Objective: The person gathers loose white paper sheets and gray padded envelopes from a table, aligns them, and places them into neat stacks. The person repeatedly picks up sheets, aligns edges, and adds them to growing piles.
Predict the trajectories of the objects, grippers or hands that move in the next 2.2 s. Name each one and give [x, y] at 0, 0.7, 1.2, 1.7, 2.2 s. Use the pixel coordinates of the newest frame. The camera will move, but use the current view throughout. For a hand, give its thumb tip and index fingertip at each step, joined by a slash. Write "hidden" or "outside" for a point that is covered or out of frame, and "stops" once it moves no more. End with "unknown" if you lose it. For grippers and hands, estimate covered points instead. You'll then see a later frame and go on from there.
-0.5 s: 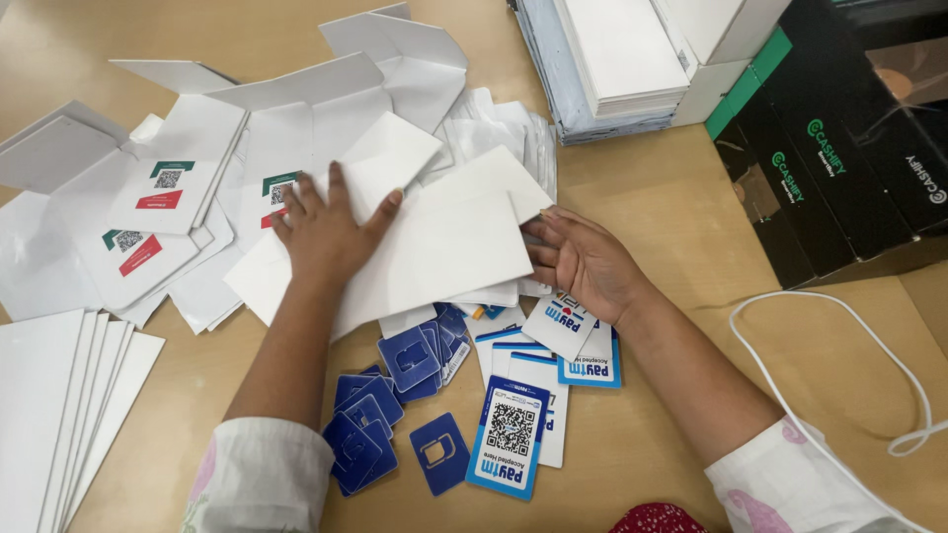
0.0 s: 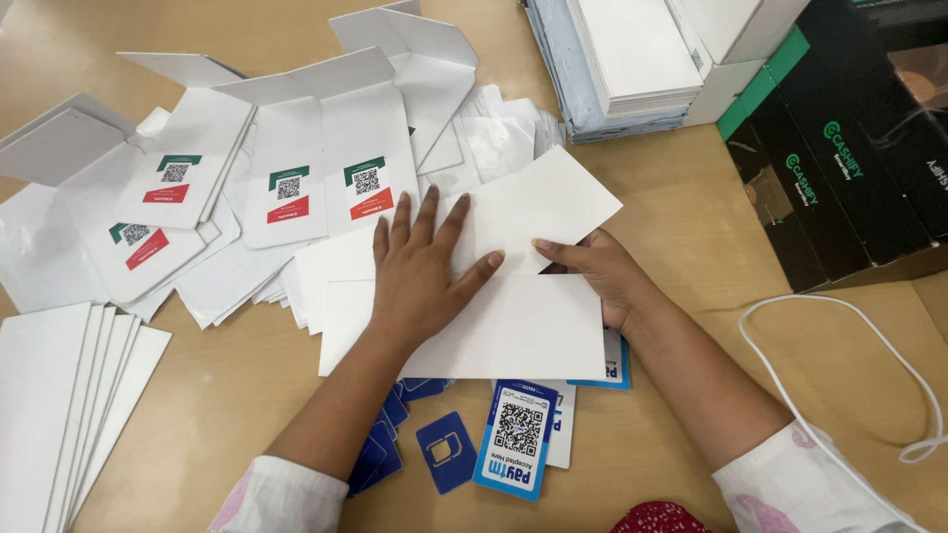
bunch of white paper sheets: [467, 281] [450, 277] [458, 275] [473, 302] [500, 272]
long white folded sheets: [47, 410] [47, 410] [121, 364] [398, 264] [500, 205]
left hand: [497, 256]/[458, 195] [144, 407]/[18, 380] [175, 363]/[45, 314] [495, 298]/[484, 221] [413, 243]/[367, 188]
right hand: [538, 238]/[534, 228] [531, 241]/[534, 232] [534, 242]/[535, 231] [548, 226]/[536, 227] [587, 193]/[585, 174]

